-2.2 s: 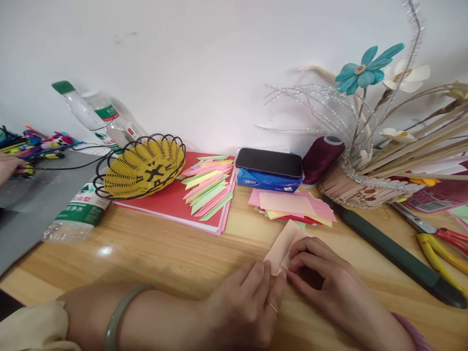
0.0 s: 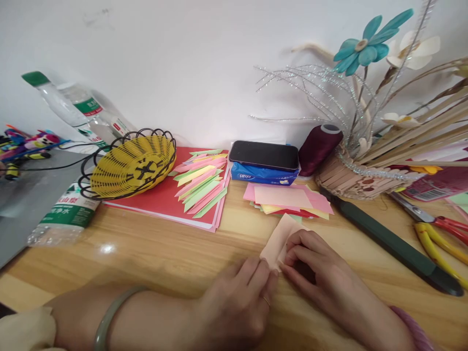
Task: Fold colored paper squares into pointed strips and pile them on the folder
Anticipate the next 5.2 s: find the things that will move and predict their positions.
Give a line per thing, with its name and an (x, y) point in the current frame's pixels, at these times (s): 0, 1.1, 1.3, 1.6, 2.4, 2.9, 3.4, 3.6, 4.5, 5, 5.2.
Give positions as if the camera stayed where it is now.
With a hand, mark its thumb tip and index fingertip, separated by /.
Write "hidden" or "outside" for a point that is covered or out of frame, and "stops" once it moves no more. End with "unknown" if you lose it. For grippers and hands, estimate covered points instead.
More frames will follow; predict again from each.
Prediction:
peach paper sheet: (282, 244) (286, 249) (280, 258) (305, 315) (300, 307) (301, 307) (305, 312) (299, 312) (295, 316) stops
left hand: (266, 290)/(277, 270) (266, 286)/(275, 268) (260, 270)/(267, 259) (269, 276)/(278, 268) (269, 295)/(280, 279) (267, 296)/(278, 276) (267, 286)/(274, 275) (266, 278)/(276, 272) (261, 281)/(258, 280) (263, 276)/(276, 270) (265, 276)/(276, 269)
right hand: (286, 260)/(292, 275) (296, 278)/(283, 276) (296, 300)/(277, 295) (303, 279)/(296, 280) (290, 265)/(289, 262) (298, 276)/(286, 274) (303, 268)/(295, 260) (294, 266)/(292, 264) (308, 298)/(284, 275) (311, 305)/(283, 282) (309, 301)/(282, 282)

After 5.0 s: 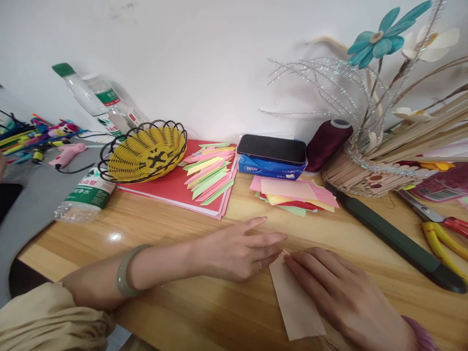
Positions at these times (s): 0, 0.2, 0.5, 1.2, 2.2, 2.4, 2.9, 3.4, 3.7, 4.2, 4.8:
peach paper sheet: (295, 298) (295, 298) (296, 299) (295, 299) (269, 269) (279, 253) (286, 252) (282, 249) (281, 247) stops
left hand: (265, 260)/(278, 257) (268, 260)/(278, 256) (268, 261)/(285, 258) (269, 261)/(279, 261) (266, 237)/(269, 239) (267, 276)/(258, 278) (256, 262)/(267, 263) (258, 267)/(262, 262) (256, 272)/(258, 267) (255, 278)/(260, 269) (260, 274)/(269, 263)
right hand: (311, 287)/(285, 268) (309, 284)/(284, 268) (308, 279)/(289, 269) (305, 269)/(289, 259) (300, 285)/(279, 281) (298, 286)/(285, 282) (304, 290)/(278, 272) (286, 272)/(281, 278) (284, 268)/(285, 280) (280, 264)/(284, 279) (281, 260)/(286, 276)

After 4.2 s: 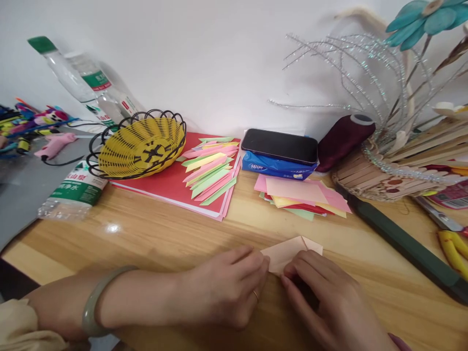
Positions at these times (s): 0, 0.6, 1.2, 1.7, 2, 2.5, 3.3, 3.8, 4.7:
peach paper sheet: (287, 253) (287, 252) (286, 253) (291, 257) (278, 271) (287, 303) (285, 305) (285, 306) (287, 303)
left hand: (259, 288)/(263, 277) (265, 287)/(274, 272) (265, 285)/(267, 279) (265, 276)/(266, 272) (261, 271)/(264, 257) (269, 267)/(263, 265) (269, 268)/(260, 261) (268, 266)/(266, 258) (268, 268)/(267, 267)
right hand: (287, 274)/(290, 290) (287, 269)/(293, 286) (289, 271)/(292, 283) (319, 309)/(283, 290) (291, 335)/(264, 313) (292, 273)/(281, 267) (300, 292)/(274, 267) (299, 295)/(274, 269) (307, 291)/(280, 271)

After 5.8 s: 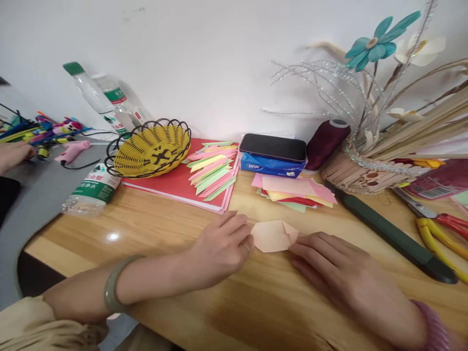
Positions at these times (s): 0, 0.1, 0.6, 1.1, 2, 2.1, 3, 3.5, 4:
left hand: (252, 240)/(247, 244) (256, 244)/(250, 247) (257, 240)/(255, 243) (262, 238)/(258, 240) (258, 231)/(257, 237) (257, 232)/(256, 237) (262, 240)/(274, 240) (256, 246)/(265, 239) (244, 249)/(255, 242)
right hand: (297, 261)/(288, 254) (297, 256)/(290, 246) (296, 250)/(285, 242) (292, 240)/(288, 240) (291, 234)/(294, 242) stops

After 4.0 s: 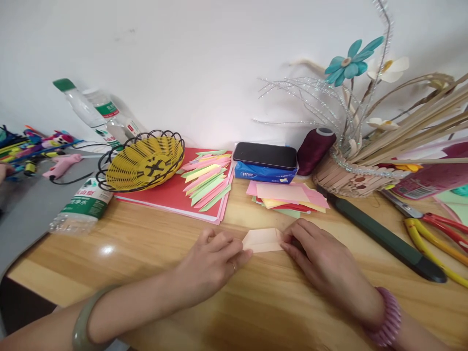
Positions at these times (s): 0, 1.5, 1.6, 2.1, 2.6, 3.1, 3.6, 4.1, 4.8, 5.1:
peach paper sheet: (263, 240) (275, 247) (276, 246) (275, 242) (274, 240) (273, 241) (266, 238) (265, 238) (273, 241) (274, 240)
left hand: (241, 260)/(252, 252) (264, 252)/(261, 245) (263, 247)/(262, 238) (264, 247)/(264, 244) (265, 241)/(260, 245) (260, 240)/(256, 242) (262, 238)/(255, 242) (254, 256)/(266, 243) (250, 260)/(263, 244) (250, 261)/(264, 245)
right hand: (286, 241)/(289, 247) (296, 258)/(286, 252) (296, 258)/(288, 251) (296, 254)/(288, 251) (293, 246)/(291, 252) (290, 243)/(293, 251) (294, 257)/(270, 242) (294, 260)/(268, 241) (295, 245)/(291, 250) (293, 245)/(291, 251)

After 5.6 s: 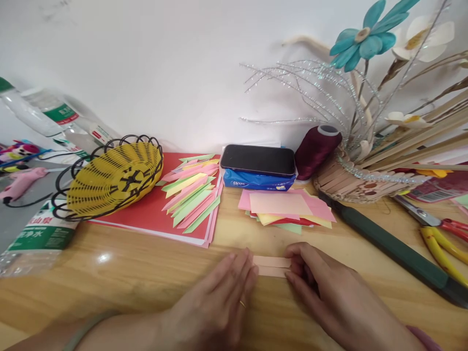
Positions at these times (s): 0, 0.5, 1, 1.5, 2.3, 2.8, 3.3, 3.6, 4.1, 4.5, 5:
left hand: (242, 299)/(256, 271) (242, 297)/(253, 269) (253, 288)/(268, 269) (245, 288)/(259, 270) (253, 278)/(254, 277) (253, 253)/(249, 258) (250, 252)/(242, 253) (239, 246)/(244, 251) (261, 298)/(271, 264) (248, 303)/(262, 274) (239, 305)/(253, 277)
right hand: (294, 270)/(288, 267) (307, 283)/(277, 266) (292, 295)/(276, 271) (293, 322)/(277, 269) (295, 287)/(284, 275) (286, 257)/(291, 265) (287, 253)/(295, 259) (291, 260)/(279, 255) (307, 285)/(277, 265) (330, 304)/(288, 272) (325, 299)/(289, 269)

